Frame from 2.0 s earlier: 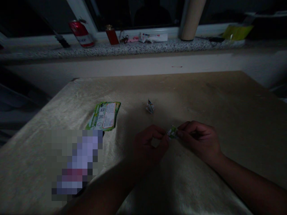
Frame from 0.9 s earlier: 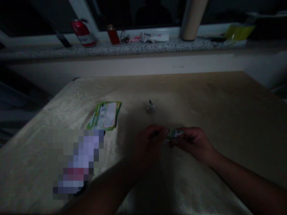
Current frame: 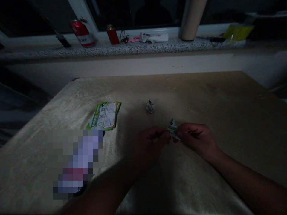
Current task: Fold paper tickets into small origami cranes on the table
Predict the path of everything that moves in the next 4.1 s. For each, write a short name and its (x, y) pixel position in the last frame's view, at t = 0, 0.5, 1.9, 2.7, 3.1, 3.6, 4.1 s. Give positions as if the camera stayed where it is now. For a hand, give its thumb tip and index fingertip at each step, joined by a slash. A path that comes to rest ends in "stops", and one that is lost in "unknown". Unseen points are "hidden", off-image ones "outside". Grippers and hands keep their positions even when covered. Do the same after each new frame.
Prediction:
green and white partly folded paper ticket: (173, 130) (172, 130) (177, 137) (174, 139) (168, 136) stops
left hand: (170, 134)/(171, 138) (170, 134)/(171, 137) (174, 141)/(172, 148) (171, 140)/(168, 147) (165, 137)/(162, 139) (166, 138)/(168, 132) (165, 137)/(166, 132)
right hand: (176, 133)/(176, 138) (176, 135)/(175, 140) (176, 135)/(177, 141) (175, 131)/(175, 134) (172, 132)/(171, 132) (170, 133)/(171, 134) (169, 128)/(172, 130)

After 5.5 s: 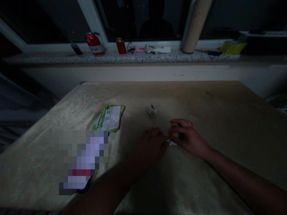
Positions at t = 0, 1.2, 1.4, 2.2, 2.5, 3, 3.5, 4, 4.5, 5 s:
green and white partly folded paper ticket: (170, 142) (169, 140) (168, 142) (167, 142) (166, 142) (168, 141) (170, 137) (168, 132) stops
left hand: (168, 144)/(168, 142) (167, 141)/(167, 140) (165, 138)/(167, 139) (161, 145)/(169, 139) (160, 146)/(168, 140) (164, 146)/(166, 142) (165, 141)/(167, 139) (167, 135)/(166, 132) stops
right hand: (171, 137)/(170, 136) (173, 143)/(169, 141) (172, 143)/(169, 141) (172, 143)/(168, 141) (172, 143)/(168, 141) (172, 144)/(170, 140) (173, 140)/(170, 138) (174, 136)/(171, 134) (175, 134)/(171, 132) (175, 133)/(170, 132)

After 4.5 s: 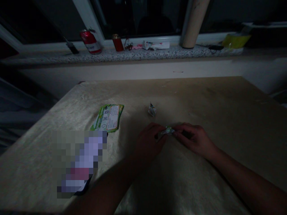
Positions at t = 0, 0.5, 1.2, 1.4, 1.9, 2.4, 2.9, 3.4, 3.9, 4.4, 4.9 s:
green and white partly folded paper ticket: (168, 131) (169, 132) (173, 137) (173, 141) (176, 142) (178, 145) (177, 145) (178, 146) (178, 148) (171, 135) (171, 134)
left hand: (165, 135)/(166, 131) (166, 136)/(168, 132) (174, 144)/(173, 133) (174, 145)/(173, 131) (173, 150)/(178, 135) (176, 150)/(174, 138) (177, 153)/(177, 140) (179, 154)/(179, 140) (179, 155)/(179, 144) (173, 140)/(171, 136) (173, 138)/(170, 139)
right hand: (175, 134)/(171, 131) (175, 132)/(170, 131) (174, 137)/(170, 136) (174, 139)/(171, 135) (176, 141)/(173, 138) (176, 142)/(174, 140) (176, 142)/(177, 137) (176, 142)/(178, 139) (176, 145)/(176, 142) (177, 147)/(180, 142) (177, 141)/(177, 142)

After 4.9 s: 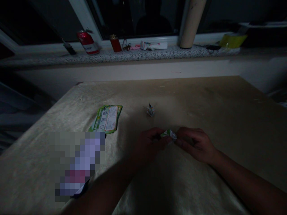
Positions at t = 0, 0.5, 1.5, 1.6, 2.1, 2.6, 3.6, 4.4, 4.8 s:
green and white partly folded paper ticket: (170, 134) (169, 136) (169, 142) (169, 142) (173, 140) (173, 141) (173, 147) (175, 144) (173, 142)
left hand: (171, 138)/(169, 139) (172, 140)/(168, 141) (175, 143)/(170, 153) (176, 143)/(171, 154) (171, 142)/(170, 141) (174, 147)/(174, 135) (176, 158)/(174, 156) (175, 151)/(172, 154) (174, 148)/(172, 141)
right hand: (176, 141)/(175, 142) (176, 142)/(173, 142) (175, 146)/(173, 153) (175, 146)/(174, 154) (179, 142)/(178, 144) (179, 142)/(175, 141) (175, 153)/(176, 153) (176, 148)/(181, 152) (176, 149)/(179, 149)

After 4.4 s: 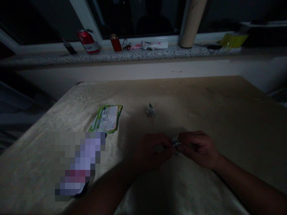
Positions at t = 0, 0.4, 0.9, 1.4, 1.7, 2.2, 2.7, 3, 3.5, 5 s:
green and white partly folded paper ticket: (176, 145) (173, 142) (174, 141) (175, 139) (176, 140) (172, 137) (173, 141) (174, 141) (173, 144) (175, 151)
left hand: (176, 151)/(172, 154) (174, 148)/(172, 141) (173, 143)/(174, 141) (172, 142)/(173, 138) (173, 141)/(173, 143) (168, 135)/(169, 137) (173, 141)/(175, 145) (173, 142)/(177, 146) (173, 145)/(174, 149) (175, 145)/(173, 157)
right hand: (177, 148)/(182, 152) (176, 149)/(179, 149) (174, 146)/(179, 145) (174, 144)/(175, 143) (174, 144)/(175, 143) (175, 142)/(177, 148) (176, 141)/(180, 149) (177, 138)/(181, 150) (177, 140)/(180, 151) (176, 146)/(185, 155)

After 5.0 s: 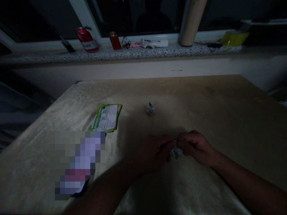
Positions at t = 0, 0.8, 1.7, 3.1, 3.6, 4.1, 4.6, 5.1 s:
green and white partly folded paper ticket: (175, 150) (173, 138) (173, 147) (174, 140) (176, 144) (175, 144) (174, 143) (175, 135)
left hand: (175, 144)/(173, 156) (173, 139)/(171, 143) (173, 137)/(170, 150) (174, 139)/(169, 146) (175, 141)/(174, 147) (176, 139)/(173, 145) (172, 138)/(170, 145) (165, 133)/(167, 135)
right hand: (176, 145)/(185, 154) (179, 138)/(180, 148) (175, 148)/(179, 154) (172, 146)/(181, 152) (175, 147)/(177, 156) (175, 141)/(179, 154) (174, 139)/(180, 153) (180, 129)/(172, 132)

